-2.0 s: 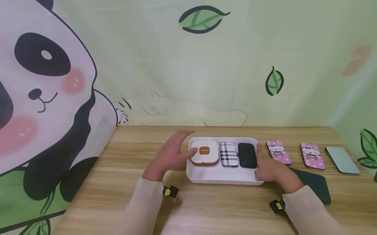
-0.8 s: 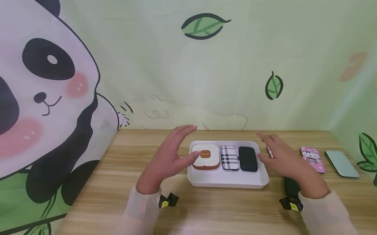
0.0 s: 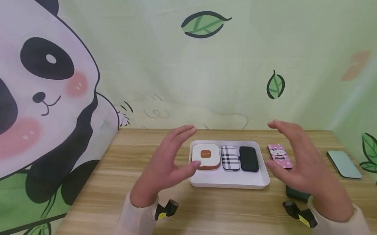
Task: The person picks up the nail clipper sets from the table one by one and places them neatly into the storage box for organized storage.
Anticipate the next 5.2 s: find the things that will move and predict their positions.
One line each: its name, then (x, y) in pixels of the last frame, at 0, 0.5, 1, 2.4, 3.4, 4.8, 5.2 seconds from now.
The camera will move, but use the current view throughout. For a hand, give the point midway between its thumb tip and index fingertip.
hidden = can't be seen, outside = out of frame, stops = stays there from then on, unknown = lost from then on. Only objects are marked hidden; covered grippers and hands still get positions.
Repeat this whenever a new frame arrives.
left hand: (195, 144) (196, 145) (194, 139) (191, 151) (190, 154) stops
right hand: (261, 140) (262, 146) (263, 146) (260, 148) (251, 147) (266, 157) (279, 172)

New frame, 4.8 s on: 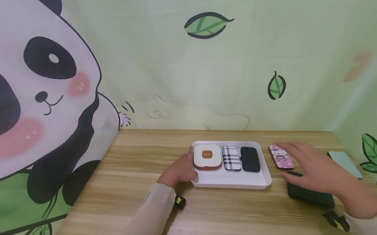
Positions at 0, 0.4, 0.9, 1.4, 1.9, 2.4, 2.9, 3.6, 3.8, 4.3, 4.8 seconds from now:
dark green nail clipper case: (308, 192) (308, 192) (305, 190) (304, 189) (299, 183) (283, 166) (255, 157) (236, 150) (229, 151) (217, 154) (211, 155)
right hand: (268, 157) (280, 172) (286, 181) (286, 182) (282, 177) (268, 162) (244, 153) (226, 148) (221, 148) (209, 152) (203, 152)

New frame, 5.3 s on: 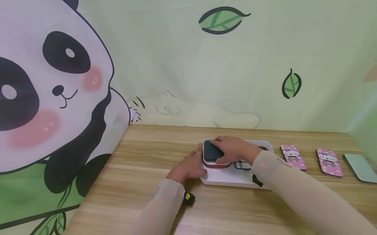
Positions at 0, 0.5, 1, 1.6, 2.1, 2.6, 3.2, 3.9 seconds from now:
right hand: (208, 149) (208, 149) (219, 144) (261, 139) (280, 153) (277, 157) (277, 157) (274, 149)

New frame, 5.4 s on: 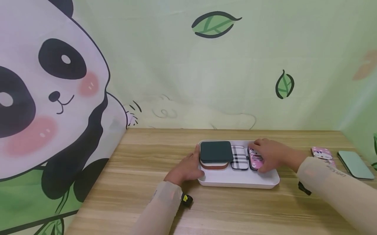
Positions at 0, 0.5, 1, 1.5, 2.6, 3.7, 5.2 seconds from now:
pink cartoon nail clipper case: (323, 157) (323, 157) (323, 157) (323, 157) (323, 157) (323, 161) (315, 156)
right hand: (245, 154) (245, 156) (245, 156) (245, 156) (249, 151) (301, 158) (296, 152)

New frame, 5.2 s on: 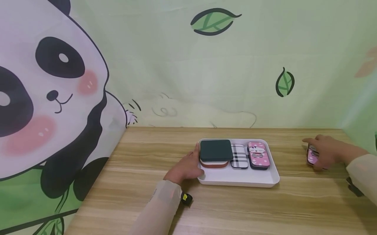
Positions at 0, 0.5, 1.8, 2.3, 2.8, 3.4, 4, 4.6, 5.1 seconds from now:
pink cartoon nail clipper case: (315, 155) (293, 149) (249, 153) (243, 154) (240, 155) stops
right hand: (296, 150) (275, 144) (236, 149) (231, 150) (227, 149) (225, 150) (231, 150) (246, 144) (272, 142)

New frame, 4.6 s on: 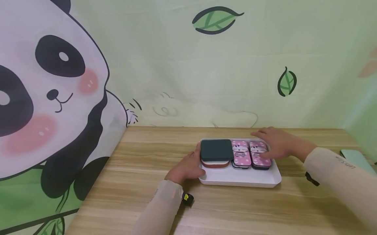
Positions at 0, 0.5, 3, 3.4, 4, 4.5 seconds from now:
mint green nail clipper case: (356, 159) hidden hidden (302, 149) (272, 141) (250, 144)
right hand: (247, 143) (273, 142) unknown

